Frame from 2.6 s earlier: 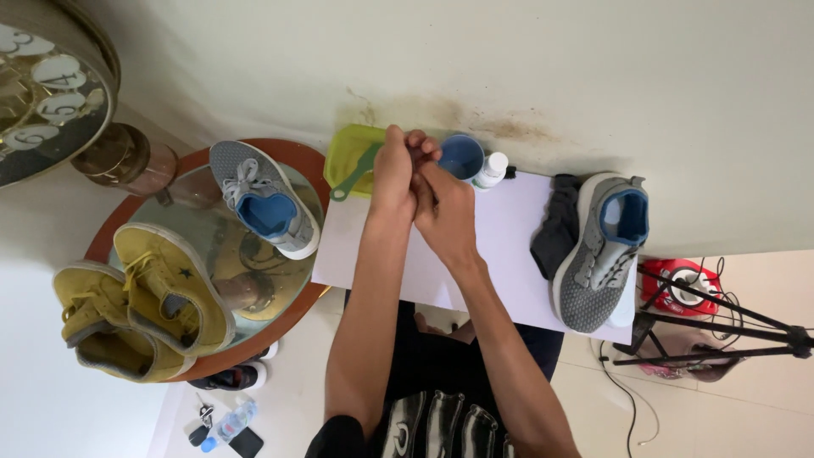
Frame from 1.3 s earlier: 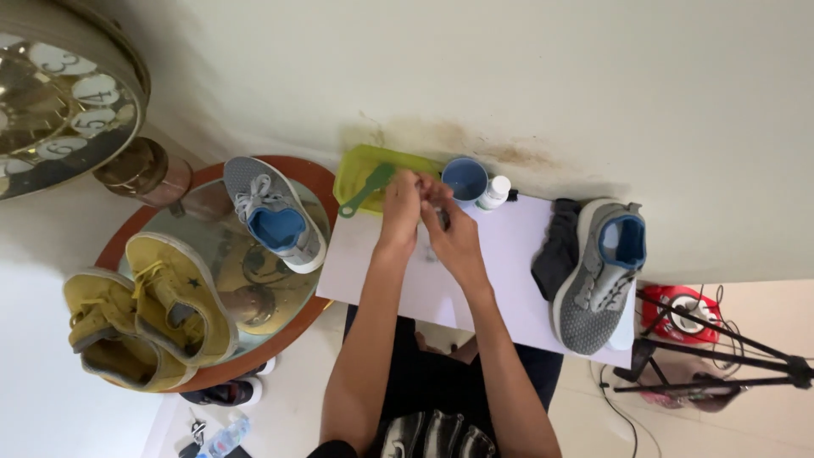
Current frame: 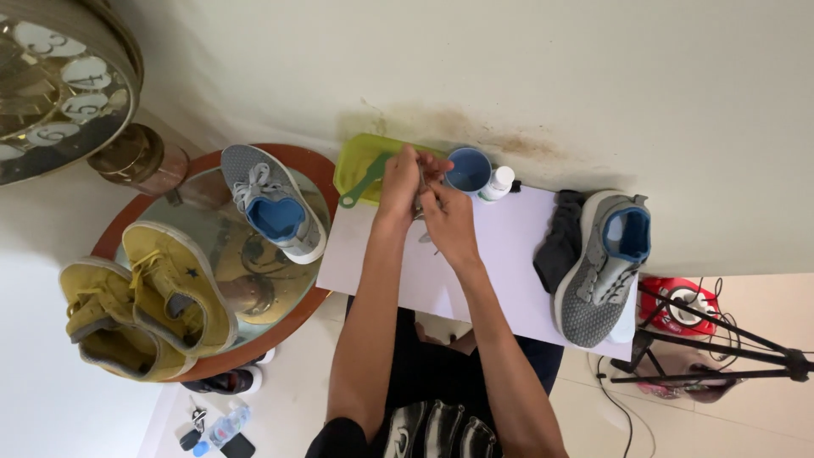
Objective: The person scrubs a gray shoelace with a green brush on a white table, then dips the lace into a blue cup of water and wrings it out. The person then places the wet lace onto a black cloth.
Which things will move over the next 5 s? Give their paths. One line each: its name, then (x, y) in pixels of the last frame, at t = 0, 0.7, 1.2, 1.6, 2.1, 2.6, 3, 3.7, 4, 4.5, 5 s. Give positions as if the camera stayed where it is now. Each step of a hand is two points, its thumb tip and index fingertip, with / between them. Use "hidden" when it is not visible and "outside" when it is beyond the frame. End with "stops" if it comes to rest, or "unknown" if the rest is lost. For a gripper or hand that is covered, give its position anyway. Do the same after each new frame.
gray shoelace: (424, 204) (411, 228) (405, 235) (412, 248) (420, 260) (422, 271) (425, 278) (484, 226) (493, 199) (434, 175) (426, 187)
left hand: (416, 149)/(438, 162) (394, 145)/(417, 161) (387, 137)/(408, 153) (395, 138)/(417, 155) (404, 145)/(421, 157) (401, 148)/(420, 160) (402, 151)/(419, 164) (392, 151)/(409, 161) (391, 148)/(409, 159) (404, 148)/(427, 157) (411, 156)/(431, 155)
right hand: (431, 193)/(427, 215) (415, 222)/(410, 246) (411, 230)/(404, 262) (415, 243)/(418, 278) (425, 258)/(438, 296) (428, 267)/(447, 305) (432, 273)/(450, 311) (509, 232)/(493, 256) (539, 174)/(514, 168) (427, 169)/(433, 170) (421, 181)/(418, 189)

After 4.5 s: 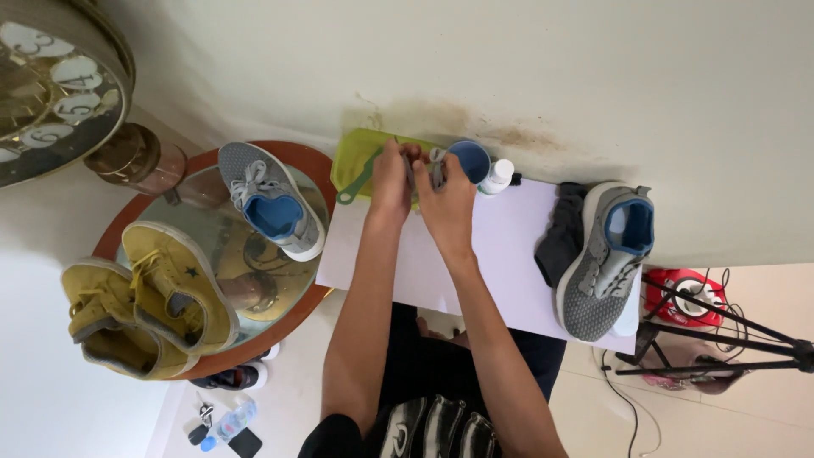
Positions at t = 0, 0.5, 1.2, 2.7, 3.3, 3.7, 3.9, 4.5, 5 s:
gray shoelace: (431, 168) (423, 181) (458, 190) (590, 229) (587, 233) (583, 233) (588, 232) (557, 217) (549, 223)
black cloth with yellow underside: (560, 237) (560, 237) (560, 237) (569, 242) (476, 252) (451, 253) (416, 245) (385, 236) (429, 234)
left hand: (400, 141)/(424, 150) (407, 149)/(428, 148) (407, 139)/(420, 128) (557, 220)/(560, 207) (514, 239)/(519, 229) (481, 225)/(497, 219) (444, 219)/(459, 215) (400, 248)/(397, 230) (451, 231)/(446, 209)
right hand: (423, 162)/(430, 164) (418, 175)/(416, 183) (455, 181)/(450, 196) (633, 227)/(657, 215) (623, 225)/(616, 211) (622, 227)/(617, 214) (627, 227)/(618, 213) (571, 223)/(558, 214) (563, 226)/(550, 217)

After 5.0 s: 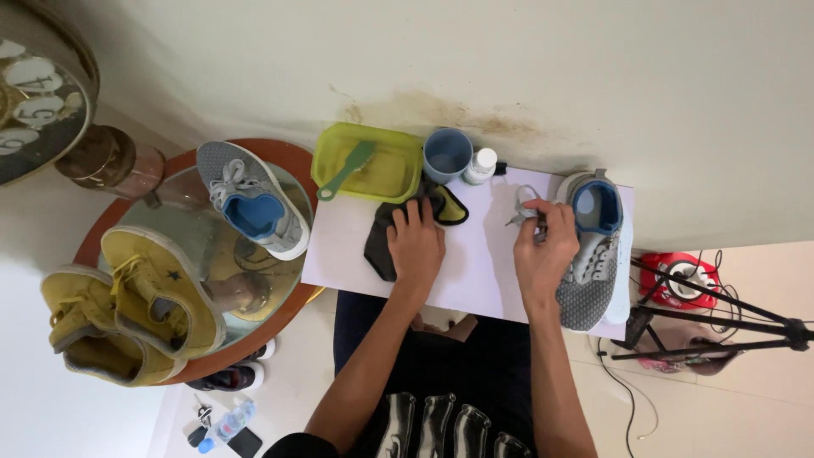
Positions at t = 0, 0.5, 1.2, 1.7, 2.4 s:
gray shoelace: (528, 212) (524, 212) (536, 213) (532, 220) (496, 243)
black cloth with yellow underside: (407, 229) (361, 229) (469, 237) (519, 204) (519, 204)
left hand: (432, 224)/(425, 202) (365, 232)/(368, 226) (496, 262)/(493, 237) (512, 225)/(531, 198) (468, 222)/(472, 209)

